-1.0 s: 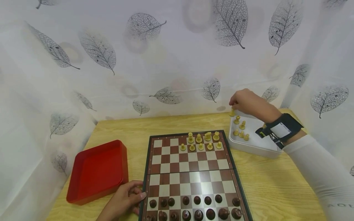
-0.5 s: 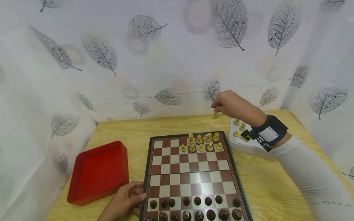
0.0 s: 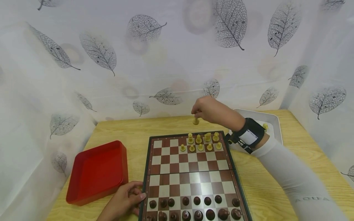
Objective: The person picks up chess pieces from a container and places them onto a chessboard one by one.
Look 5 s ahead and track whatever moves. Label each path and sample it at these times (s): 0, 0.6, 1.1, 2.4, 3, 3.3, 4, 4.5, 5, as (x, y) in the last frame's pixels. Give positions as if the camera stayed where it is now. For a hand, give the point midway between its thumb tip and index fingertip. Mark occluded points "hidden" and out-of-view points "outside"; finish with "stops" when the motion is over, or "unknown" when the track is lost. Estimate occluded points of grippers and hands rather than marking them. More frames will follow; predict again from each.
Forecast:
cream chess king: (196, 120) (183, 131) (182, 138) stops
right hand: (192, 117) (178, 129) (179, 135) (186, 124) (220, 110) (230, 112) (237, 118) stops

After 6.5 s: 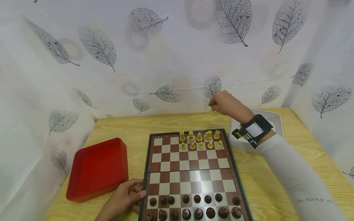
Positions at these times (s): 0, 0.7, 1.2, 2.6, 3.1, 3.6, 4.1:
cream chess rook: (213, 110) (186, 117) (170, 125) (158, 140) stops
right hand: (210, 108) (183, 117) (166, 125) (155, 138) (157, 140) (155, 131) (176, 112)

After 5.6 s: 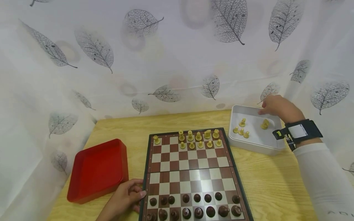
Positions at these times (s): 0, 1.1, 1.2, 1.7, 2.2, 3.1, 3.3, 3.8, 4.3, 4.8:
cream chess knight: (265, 124) (264, 124) (264, 124) (258, 117) (247, 110) (216, 110) (209, 113) (188, 118) (174, 124) (166, 132)
right hand: (263, 111) (266, 122) (266, 121) (258, 113) (245, 105) (213, 106) (205, 108) (184, 116) (171, 124) (162, 130)

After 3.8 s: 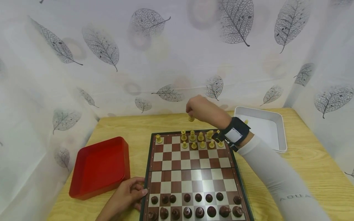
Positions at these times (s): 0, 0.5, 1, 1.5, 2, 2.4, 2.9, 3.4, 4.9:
cream chess knight: (191, 117) (177, 124) (170, 131) (167, 136) stops
right hand: (187, 116) (175, 124) (165, 129) (163, 135) (165, 137) (163, 137) (171, 124) (195, 112) (245, 122)

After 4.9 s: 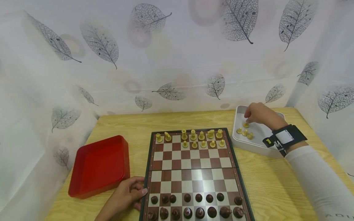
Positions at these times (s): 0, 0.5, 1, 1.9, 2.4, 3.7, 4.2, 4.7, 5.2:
cream chess bishop: (246, 124) (246, 124) (247, 121) (212, 111) (191, 119) (175, 137) stops
right hand: (247, 121) (247, 122) (248, 118) (212, 108) (188, 115) (172, 136) (172, 136) (183, 124) (210, 116)

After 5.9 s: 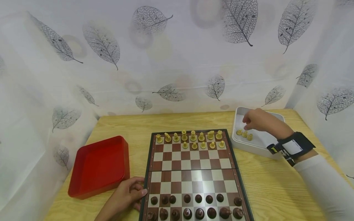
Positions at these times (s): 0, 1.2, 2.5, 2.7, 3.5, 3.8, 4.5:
cream chess pawn: (249, 137) (250, 138) (213, 131) (193, 135) (176, 145) stops
right hand: (244, 127) (252, 137) (211, 129) (192, 135) (173, 146) stops

